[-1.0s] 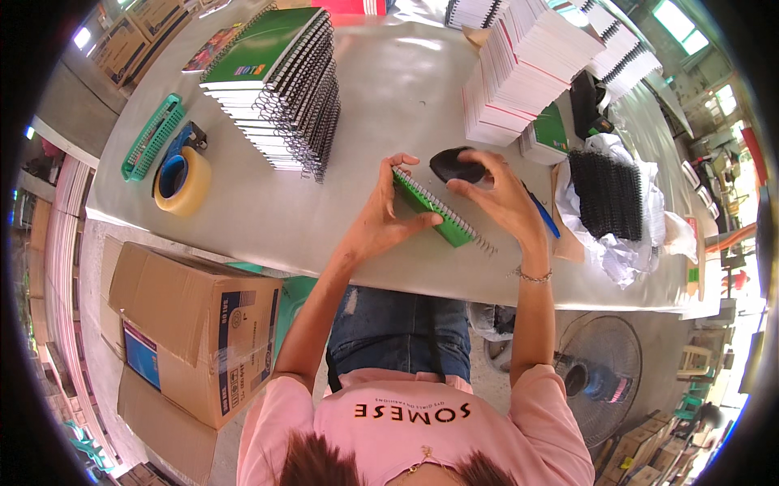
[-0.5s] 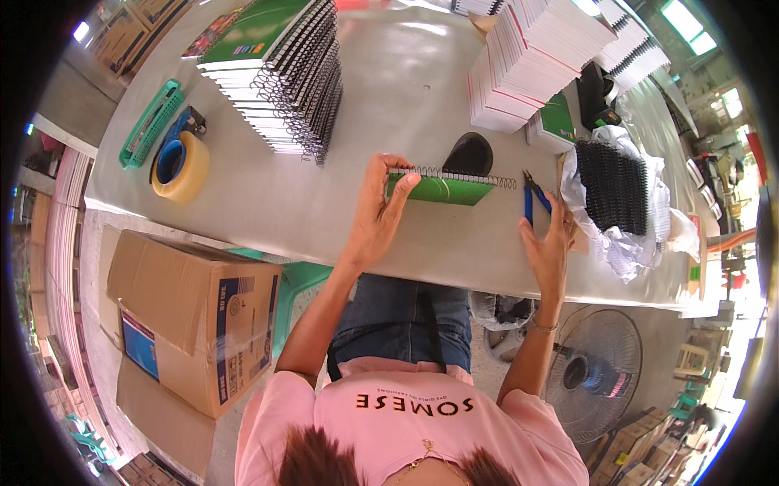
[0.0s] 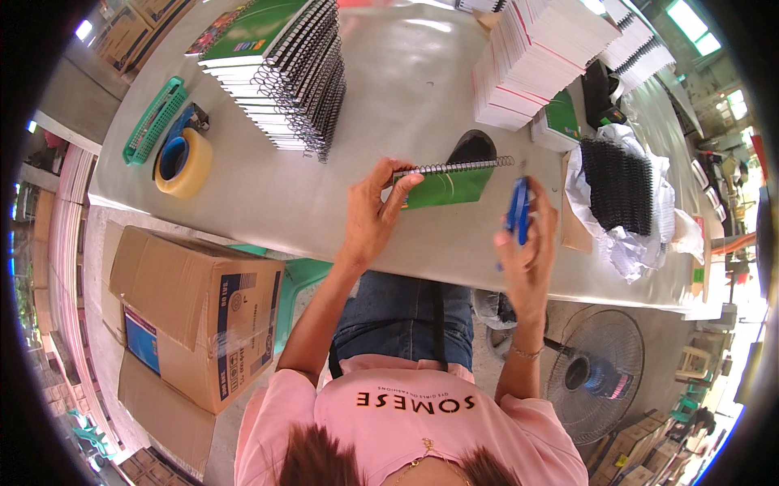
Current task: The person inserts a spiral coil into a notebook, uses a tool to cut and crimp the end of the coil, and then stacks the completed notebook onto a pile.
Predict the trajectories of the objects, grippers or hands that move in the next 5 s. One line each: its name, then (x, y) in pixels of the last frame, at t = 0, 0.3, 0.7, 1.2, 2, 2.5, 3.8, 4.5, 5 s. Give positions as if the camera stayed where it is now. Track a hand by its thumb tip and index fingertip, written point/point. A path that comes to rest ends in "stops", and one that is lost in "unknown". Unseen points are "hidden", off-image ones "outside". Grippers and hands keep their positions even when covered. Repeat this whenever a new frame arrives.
green spiral notebook: (446, 186) (447, 188) (448, 190) (451, 191) (452, 189) (452, 187) outside outside (259, 33)
blue-handled cutting pliers: (520, 207) (461, 218) (450, 222) (425, 233) (419, 231) (418, 228) (540, 197) (544, 193) (544, 193)
left hand: (414, 175)/(411, 171) (419, 184)/(412, 178) (423, 191)/(420, 177) (415, 192)/(417, 178) (408, 201)/(413, 181) (406, 202)/(414, 183) (157, 0)/outside outside outside
right hand: (491, 231)/(532, 182) (437, 258)/(477, 195) (430, 260)/(470, 198) (418, 270)/(446, 211) (418, 271)/(438, 213) (418, 272)/(438, 212) (527, 224)/(546, 193) stops

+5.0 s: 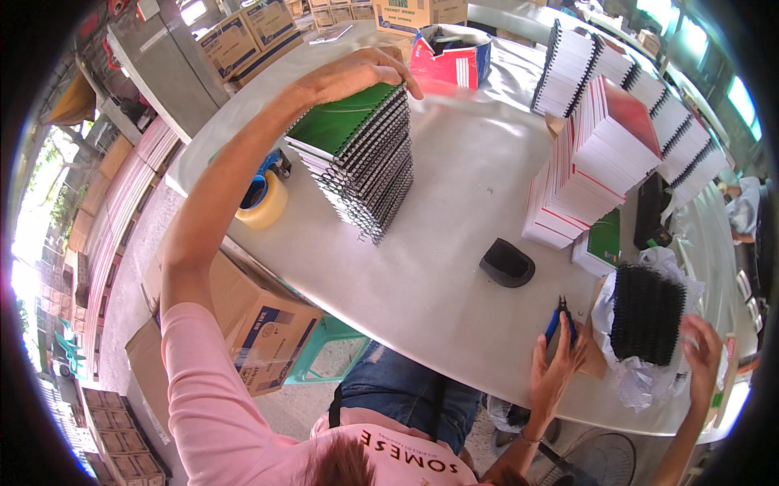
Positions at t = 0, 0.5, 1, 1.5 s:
green spiral notebook: (342, 118) (315, 133) (330, 125) (342, 114)
left hand: (398, 81)/(410, 95) (392, 97)/(383, 109) (406, 89)/(403, 95) (406, 69)/(412, 59)
right hand: (543, 340)/(566, 315) (534, 336)/(557, 310) (543, 330)/(569, 307) (541, 324)/(566, 305)

